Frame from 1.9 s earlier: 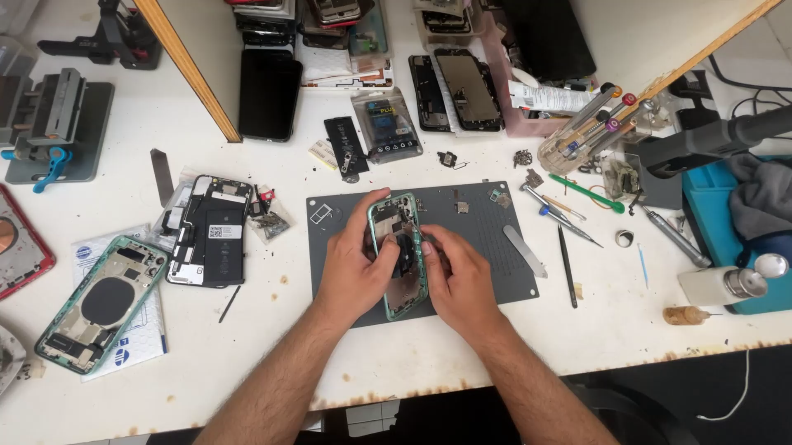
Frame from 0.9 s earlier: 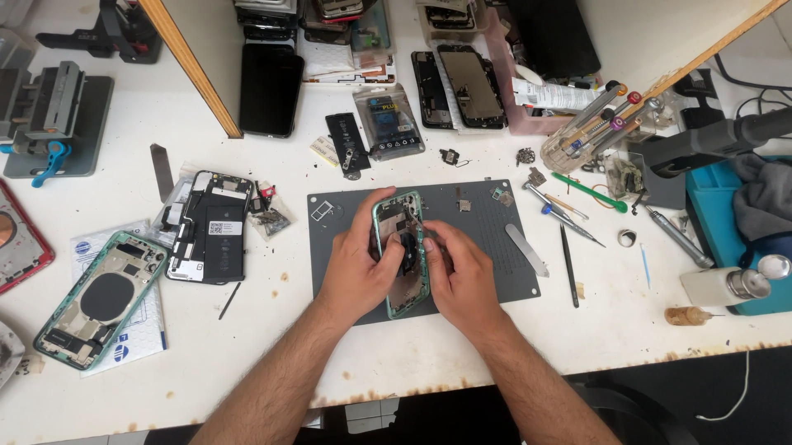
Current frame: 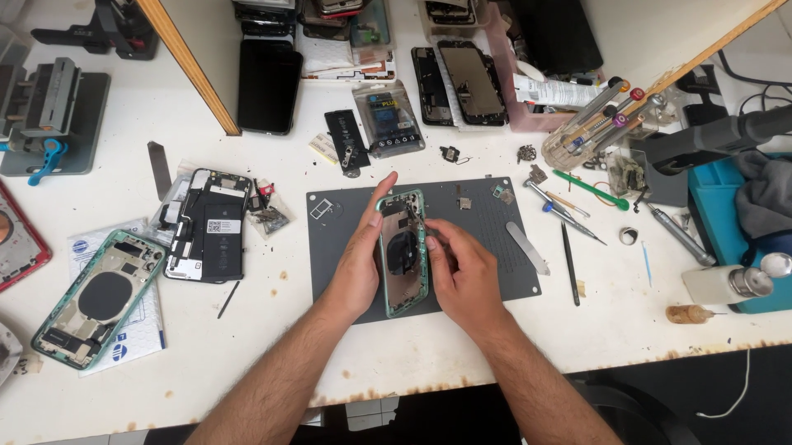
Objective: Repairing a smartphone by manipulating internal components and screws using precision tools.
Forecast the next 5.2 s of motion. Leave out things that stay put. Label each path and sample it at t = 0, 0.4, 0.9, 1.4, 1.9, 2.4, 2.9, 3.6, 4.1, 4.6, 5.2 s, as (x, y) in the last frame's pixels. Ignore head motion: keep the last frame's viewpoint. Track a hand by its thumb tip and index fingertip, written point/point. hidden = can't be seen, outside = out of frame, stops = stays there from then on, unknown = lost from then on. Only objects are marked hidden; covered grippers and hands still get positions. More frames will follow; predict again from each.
mint green phone housing: (402, 252) (407, 253) (409, 252) (401, 250) (388, 244) (383, 242) (385, 242) (387, 246) stops
left hand: (375, 215)/(392, 175) (389, 210)/(409, 176) (392, 210)/(409, 175) (382, 207)/(404, 178) (355, 196)/(390, 175) (347, 196)/(380, 172) (348, 200)/(384, 176) (351, 195)/(390, 182) (357, 197)/(392, 182) (354, 195)/(391, 183) (349, 195)/(390, 183)
right hand: (430, 239)/(424, 225) (435, 238)/(426, 221) (434, 239)/(428, 224) (435, 240)/(429, 224) (443, 241)/(438, 227) (446, 256)/(444, 236) stops

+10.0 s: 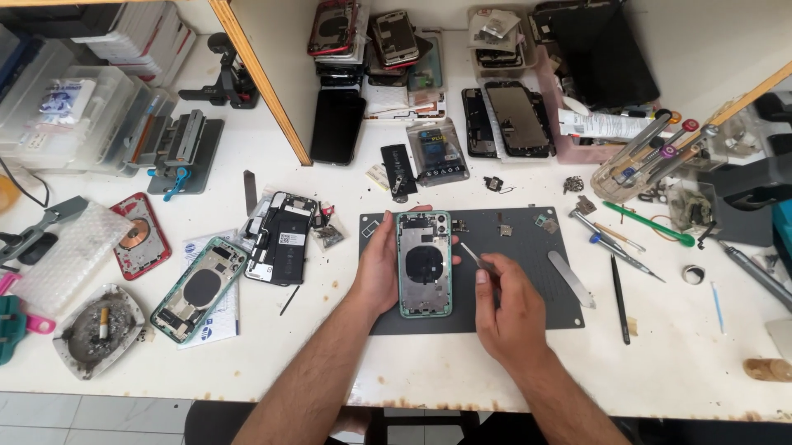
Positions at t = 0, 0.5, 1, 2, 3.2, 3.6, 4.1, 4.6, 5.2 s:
slim metal pry tool: (481, 263) (482, 262) (478, 262) (470, 267) (658, 288) (641, 263) (647, 274) (654, 289) (654, 289)
blue-capped precision screwdriver: (624, 257) (624, 257) (624, 257) (624, 257) (624, 257) (620, 253) (619, 231) (547, 228) (539, 232)
left hand: (394, 214)/(437, 206) (388, 212)/(432, 210) (389, 214)/(431, 207) (391, 227)/(431, 216) (406, 229)/(445, 231) (407, 229)/(447, 230) (420, 231)/(450, 233) (428, 251)/(452, 242) (428, 250)/(453, 248)
right hand: (484, 272)/(482, 259) (483, 278)/(486, 258) (479, 276)/(479, 258) (471, 276)/(468, 257) (671, 298)/(658, 281) (636, 263)/(631, 251) (610, 251)/(607, 239) (534, 242)/(544, 215) (524, 252)/(573, 205)

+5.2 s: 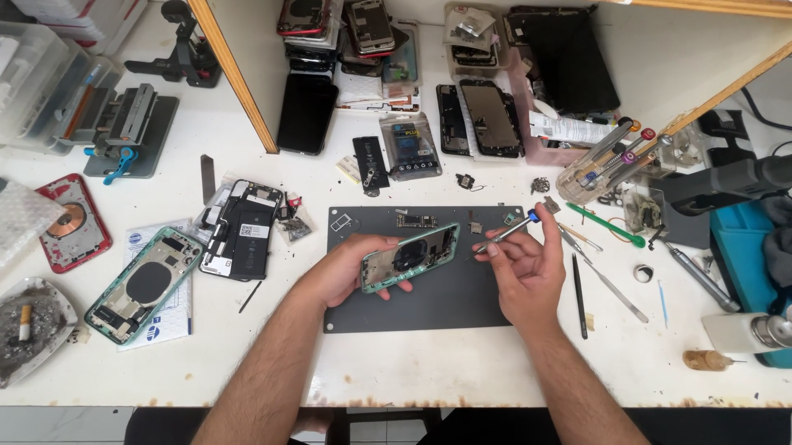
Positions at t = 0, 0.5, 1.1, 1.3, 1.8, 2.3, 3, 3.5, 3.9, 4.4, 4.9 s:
blue-capped precision screwdriver: (509, 230) (482, 242) (466, 254) (465, 254) (464, 254) (459, 254) (452, 257) (455, 255) (455, 256) (452, 256) (482, 248)
left hand: (398, 245)/(423, 244) (403, 248)/(413, 263) (399, 250)/(407, 256) (399, 249)/(406, 256) (399, 248)/(404, 261) stops
right hand: (493, 250)/(540, 204) (466, 263)/(502, 219) (462, 269)/(489, 235) (458, 268)/(487, 236) (453, 268)/(482, 237) (452, 265)/(469, 237) (454, 267)/(463, 242) (458, 263)/(465, 235) (457, 265)/(465, 235) (449, 272)/(462, 236) (468, 268)/(511, 220)

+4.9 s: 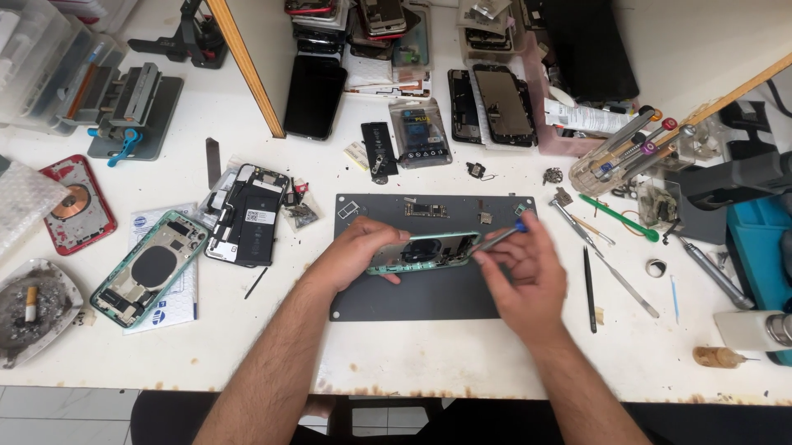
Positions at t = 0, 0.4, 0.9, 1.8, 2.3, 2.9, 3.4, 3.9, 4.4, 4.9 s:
blue-capped precision screwdriver: (497, 239) (556, 232) (545, 238) (474, 236) (463, 240) (458, 240) (454, 241) (453, 240) (454, 247) (454, 238)
left hand: (412, 238)/(415, 252) (412, 235)/(418, 244) (411, 236)/(417, 242) (412, 231)/(420, 240) (409, 229)/(419, 238) (413, 242)/(422, 230) (409, 246)/(419, 237) stops
right hand: (480, 259)/(526, 211) (544, 248)/(547, 226) (543, 247)/(539, 231) (467, 254)/(496, 208) (454, 255)/(476, 218) (453, 252)/(468, 217) (448, 249)/(455, 220) (448, 247)/(452, 220) (448, 251)/(451, 229) (451, 237)/(460, 214)

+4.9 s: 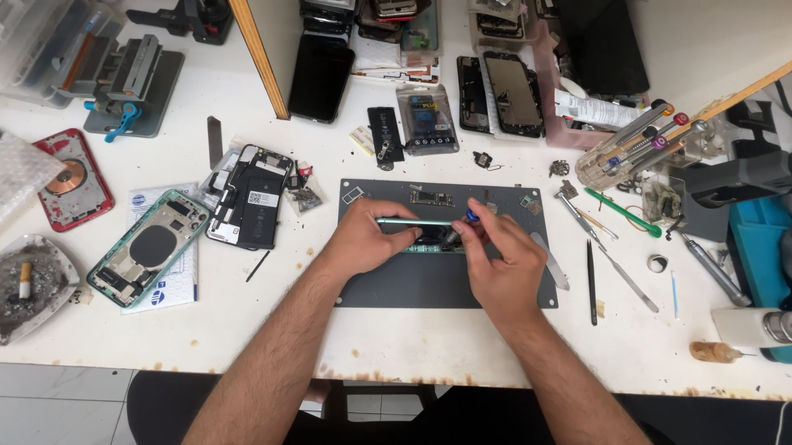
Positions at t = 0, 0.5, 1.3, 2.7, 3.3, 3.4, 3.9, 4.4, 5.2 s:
blue-capped precision screwdriver: (462, 226) (457, 226) (460, 224) (567, 220) (555, 235) (558, 234) (581, 234) (567, 235) (572, 237)
left hand: (415, 232)/(423, 225) (415, 231)/(422, 225) (413, 232)/(421, 224) (412, 233)/(420, 220) (411, 234)/(421, 220) (411, 234)/(421, 221) (411, 233)/(420, 220) (411, 235)/(420, 221) (409, 222)/(414, 208)
right hand: (458, 225)/(469, 201) (467, 225)/(466, 198) (463, 227)/(465, 197) (558, 230)/(563, 208) (553, 240)/(552, 230) (557, 239)/(556, 228) (583, 236)/(583, 222) (566, 238)/(568, 223) (571, 240)/(565, 227)

